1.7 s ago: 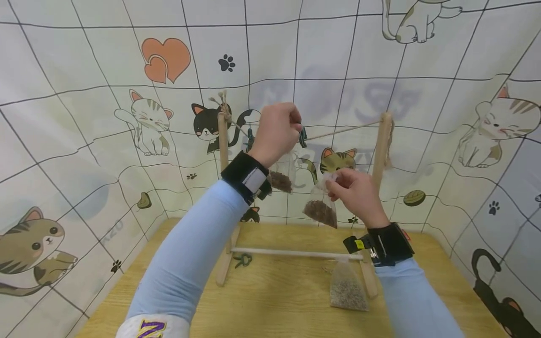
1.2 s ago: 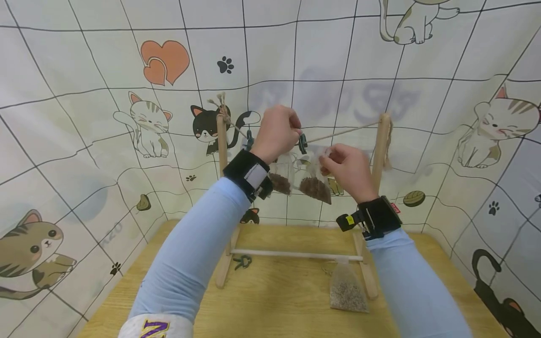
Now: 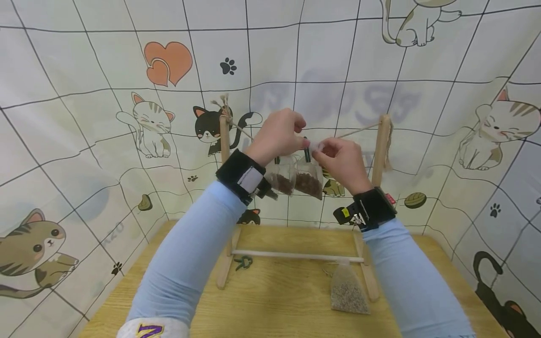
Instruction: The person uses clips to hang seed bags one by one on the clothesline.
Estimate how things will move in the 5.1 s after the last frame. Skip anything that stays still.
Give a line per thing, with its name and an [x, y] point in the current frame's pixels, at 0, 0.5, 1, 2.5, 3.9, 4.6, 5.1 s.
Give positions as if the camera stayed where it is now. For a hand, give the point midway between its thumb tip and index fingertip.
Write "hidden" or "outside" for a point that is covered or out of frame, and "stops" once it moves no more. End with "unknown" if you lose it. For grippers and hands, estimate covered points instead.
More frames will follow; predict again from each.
green plastic clip: [243, 263] [243, 263] [243, 263] [243, 263] [243, 263] [252, 264] [275, 262]
left hand: [310, 134] [274, 157] [259, 202] [246, 246] [245, 272] [249, 271] [270, 269]
right hand: [318, 152] [336, 169] [354, 207] [321, 259] [288, 268] [289, 269] [290, 262]

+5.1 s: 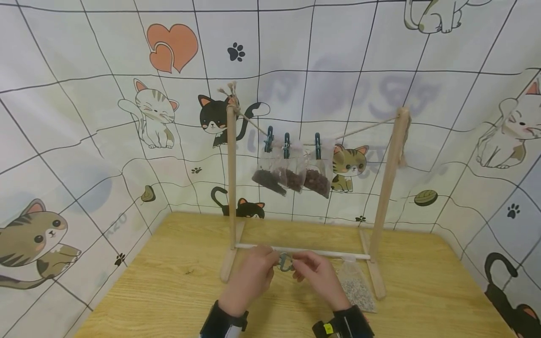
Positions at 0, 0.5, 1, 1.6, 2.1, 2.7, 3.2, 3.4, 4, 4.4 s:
green plastic clip: [285, 262] [290, 259] [289, 262] [283, 259] [280, 265] [279, 271] [282, 273] [288, 275] [315, 228] [336, 181]
clear bag of pale seeds: [358, 286] [358, 286] [358, 286] [358, 286] [358, 286] [352, 292] [352, 297] [359, 303] hidden hidden
left hand: [276, 267] [283, 256] [291, 260] [284, 255] [283, 260] [282, 266] [286, 267] [291, 268] [320, 220] [340, 167]
right hand: [296, 259] [299, 259] [293, 262] [321, 252] [357, 256] [357, 263] [357, 273] [360, 274] [365, 248] [368, 221]

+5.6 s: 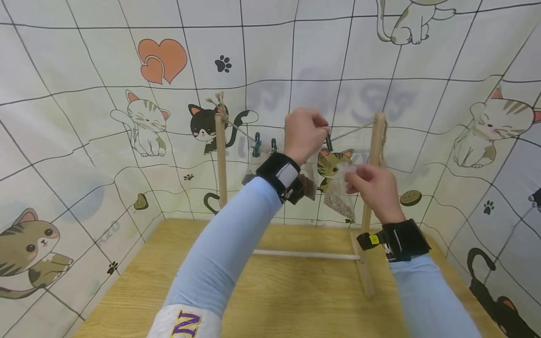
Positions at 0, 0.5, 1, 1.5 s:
clear bag of pale seeds: [340, 192] [336, 175] [334, 171] hidden
right hand: [350, 175] [348, 153] [344, 147] unknown

